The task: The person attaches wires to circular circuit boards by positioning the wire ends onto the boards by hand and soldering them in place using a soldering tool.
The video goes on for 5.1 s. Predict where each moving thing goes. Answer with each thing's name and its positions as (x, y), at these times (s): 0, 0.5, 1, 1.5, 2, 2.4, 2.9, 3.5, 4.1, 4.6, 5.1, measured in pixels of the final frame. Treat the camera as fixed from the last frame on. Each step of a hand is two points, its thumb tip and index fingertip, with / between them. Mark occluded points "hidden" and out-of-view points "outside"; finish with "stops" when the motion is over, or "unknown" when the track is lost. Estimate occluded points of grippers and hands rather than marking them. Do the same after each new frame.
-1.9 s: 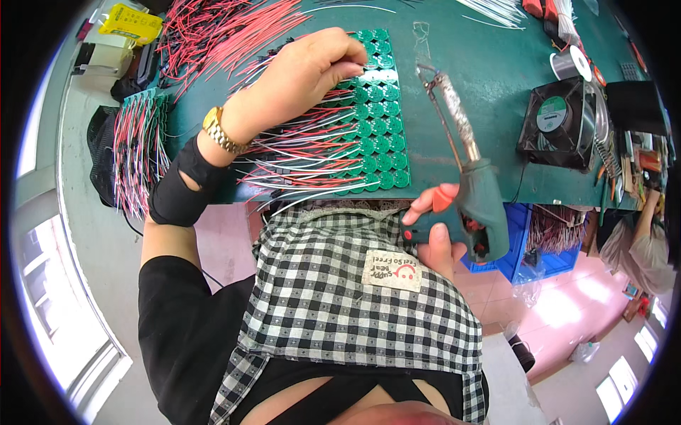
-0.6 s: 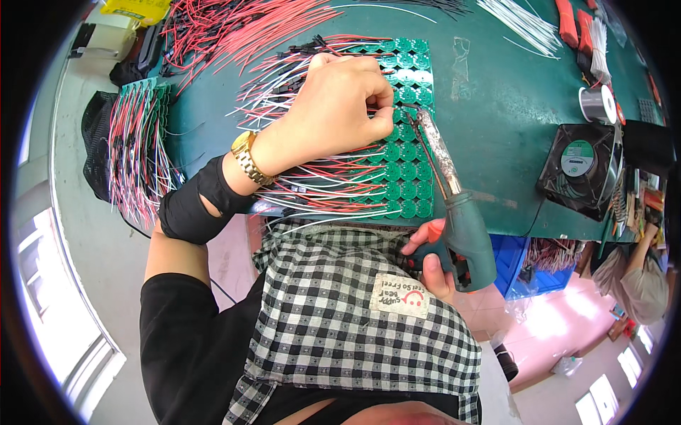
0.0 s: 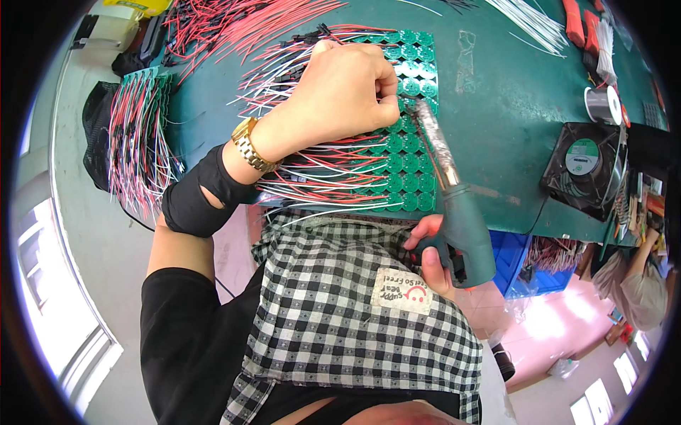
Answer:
green soldering gun: (458, 202) (484, 205) (477, 200) (478, 200) (458, 196) (460, 197) (531, 196) (529, 173) (518, 185) (497, 219) (456, 219)
red and black wire lead: (396, 98) (395, 96) (372, 98) (388, 95) (384, 97) (386, 97) (388, 96) hidden hidden hidden hidden
red and black wire lead: hidden hidden hidden hidden hidden hidden hidden outside outside (387, 122) (383, 118)
left hand: (384, 92)/(379, 90) (382, 93)/(376, 91) (354, 94)/(345, 92) (379, 88)/(374, 80) (374, 97)/(369, 92) (376, 97)/(373, 92) (377, 97)/(372, 93) outside outside (379, 121)/(376, 115) (368, 118)/(369, 114)
right hand: (415, 252)/(421, 222) (442, 251)/(454, 206) (438, 249)/(449, 204) (441, 250)/(451, 204) (423, 253)/(431, 217) (425, 255)/(433, 222) (495, 247)/(495, 198) (501, 224)/(497, 180) (485, 234)/(486, 186) (458, 270)/(476, 218) (421, 268)/(429, 232)

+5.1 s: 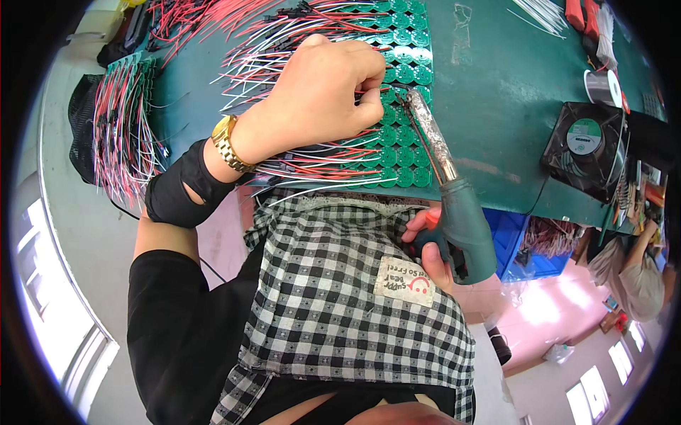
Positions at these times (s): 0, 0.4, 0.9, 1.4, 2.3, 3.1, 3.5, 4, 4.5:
green soldering gun: (458, 197) (454, 196) (477, 208) (471, 204) (486, 205) (482, 185) (480, 185) (482, 187) (529, 166)
red and black wire lead: hidden hidden hidden hidden hidden outside hidden outside (427, 169)
left hand: (364, 90)/(365, 86) (365, 90)/(366, 86) (367, 91)/(365, 89) (376, 93)/(379, 91) (377, 89)/(378, 88) outside unknown
right hand: (421, 248)/(429, 209) (419, 245)/(428, 213) (437, 252)/(444, 206) (432, 251)/(437, 210) (443, 244)/(454, 200) (443, 227)/(458, 186) (443, 225)/(453, 182) (444, 226)/(456, 184) (458, 195)/(488, 147)

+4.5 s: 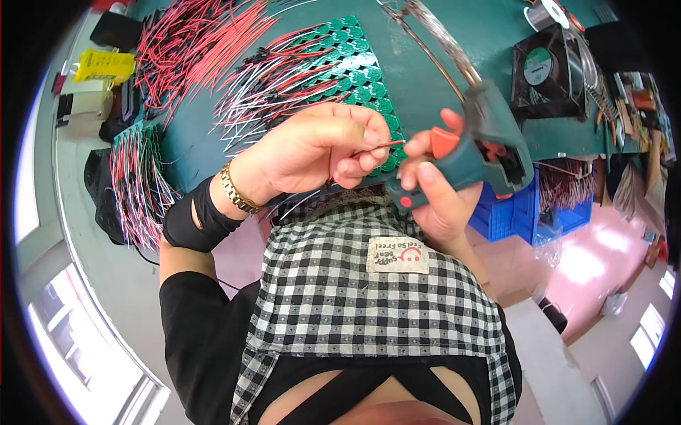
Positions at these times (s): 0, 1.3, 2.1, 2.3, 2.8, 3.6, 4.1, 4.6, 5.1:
green soldering gun: (484, 112) (449, 186) (463, 195) (460, 186) (472, 184) (441, 190) (445, 190) (466, 185) (475, 177)
red and black wire lead: (383, 146) (337, 116) (344, 115) (343, 115) (341, 112) (345, 114) (348, 114) hidden hidden
left hand: (376, 136)/(371, 152) (336, 117)/(336, 110) (340, 116)/(339, 110) (339, 117)/(337, 111) (332, 113)/(333, 104) (339, 115)/(336, 112) (340, 116)/(336, 114) (339, 118)/(338, 115) (219, 24)/(227, 19)
right hand: (427, 162)/(443, 111) (423, 235)/(421, 196) (431, 233)/(432, 195) (430, 227)/(434, 190) (442, 225)/(447, 187) (421, 232)/(417, 213) (424, 238)/(420, 202) (433, 225)/(440, 184) (451, 212)/(442, 190)

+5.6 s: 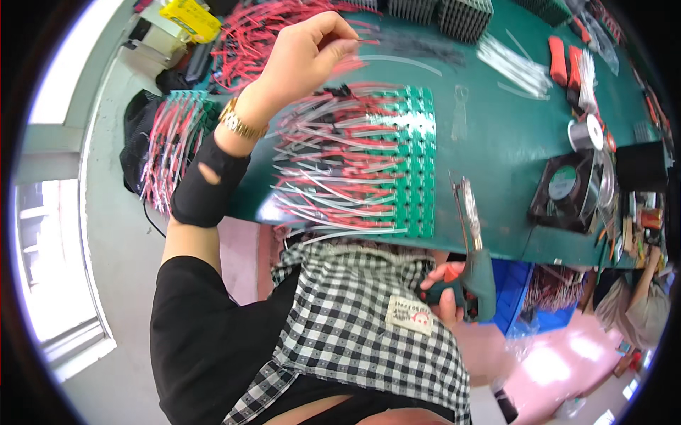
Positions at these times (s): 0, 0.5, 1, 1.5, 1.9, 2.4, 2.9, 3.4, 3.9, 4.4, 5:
green soldering gun: (479, 262) (462, 274) (453, 277) (468, 286) (464, 279) (465, 282) (458, 280) (459, 285) (468, 283) (499, 283) (482, 277)
red and black wire lead: (360, 41) (389, 190) (390, 189) (393, 189) (395, 188) (396, 189) (399, 190) (400, 191) hidden hidden hidden
left hand: (348, 45)/(349, 41) (375, 188)/(379, 185) (380, 187)/(380, 186) (382, 187)/(383, 185) (383, 185)/(382, 182) (384, 188)/(383, 185) (387, 189)/(386, 187) (390, 189)/(388, 186) (385, 187)/(383, 186) (374, 62)/(366, 57) (316, 8)/(302, 6)
right hand: (445, 290)/(456, 264) (432, 305)/(438, 277) (426, 307)/(427, 288) (434, 313)/(439, 287) (431, 311)/(438, 282) (431, 310)/(437, 284) (432, 311)/(437, 287) (425, 313)/(436, 289) (433, 308)/(441, 280) (455, 307)/(468, 281) (448, 304)/(456, 274)

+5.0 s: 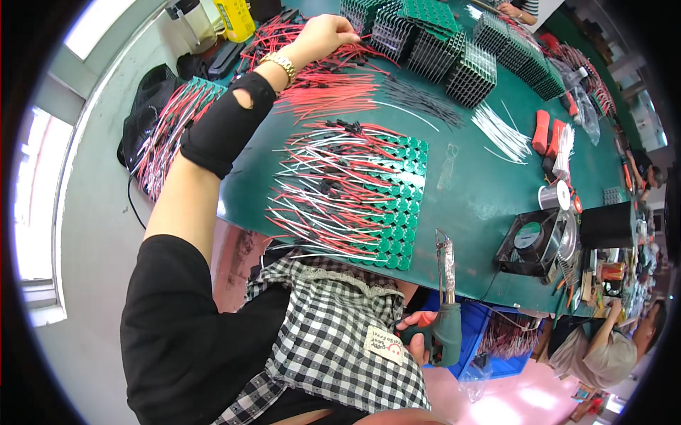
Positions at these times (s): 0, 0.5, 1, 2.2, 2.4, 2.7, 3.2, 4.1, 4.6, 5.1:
green soldering gun: (449, 314) (448, 317) (425, 328) (437, 325) (433, 325) (428, 325) (432, 328) (446, 320) (447, 308) (446, 311)
green circuit board panel with wires: (385, 232) (385, 232) (385, 232) (385, 232) (385, 232) (385, 232) (385, 232) (394, 221) (397, 205) (397, 205)
green circuit board panel with wires: (396, 163) (396, 163) (396, 163) (396, 163) (396, 163) (396, 163) (396, 163) (400, 155) (402, 148) (402, 148)
red and black wire lead: (361, 37) (407, 158) (382, 239) (384, 245) (389, 240) (389, 239) (391, 241) hidden hidden hidden
red and black wire lead: hidden hidden hidden hidden hidden hidden hidden hidden (339, 56) (345, 38)
left hand: (355, 46)/(344, 40) (398, 154)/(392, 155) (374, 238)/(374, 234) (377, 244)/(383, 239) (382, 241)/(385, 237) (378, 238)/(381, 235) (381, 239)/(382, 236) (374, 258)/(391, 198) (332, 60)/(332, 56) (337, 38)/(339, 35)
right hand: (416, 336)/(424, 311) (417, 335)/(421, 315) (400, 348)/(404, 327) (410, 347)/(413, 326) (405, 347)/(409, 325) (402, 349)/(410, 324) (398, 353)/(407, 329) (411, 343)/(424, 317) (411, 336)/(423, 307) (415, 333)/(425, 309)

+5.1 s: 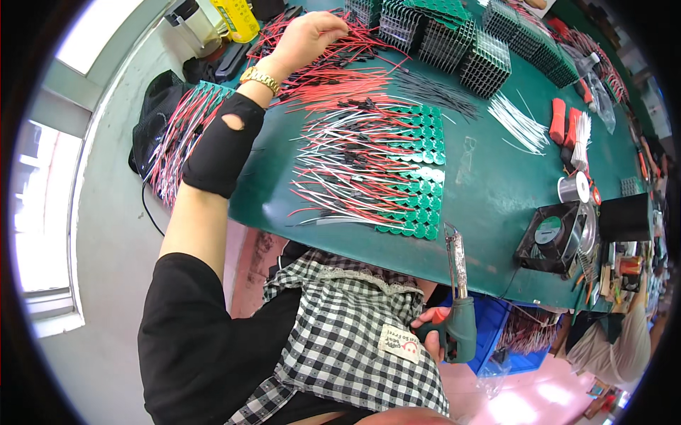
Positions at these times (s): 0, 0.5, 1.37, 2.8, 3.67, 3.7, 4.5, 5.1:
green soldering gun: (463, 309) (456, 308) (445, 303) (447, 308) (453, 308) (452, 308) (458, 301) (462, 296)
green circuit board panel with wires: (412, 133) (412, 133) (412, 133) (412, 133) (420, 133) (419, 133) (420, 159) (414, 161)
red and black wire lead: (349, 31) (409, 219) (404, 218) (411, 221) hidden hidden hidden hidden
left hand: (341, 32)/(342, 29) (405, 218)/(408, 213) (399, 216)/(400, 213) (401, 218)/(404, 215) (424, 136)/(423, 124) (422, 113)/(422, 102) (419, 167)/(428, 142) (362, 101)/(353, 95)
right hand: (432, 332)/(442, 307) (422, 330)/(433, 307) (420, 329)/(421, 310) (420, 332)/(426, 310) (422, 333)/(430, 309) (421, 332)/(429, 308) (430, 323)/(440, 303) (435, 319)/(445, 297)

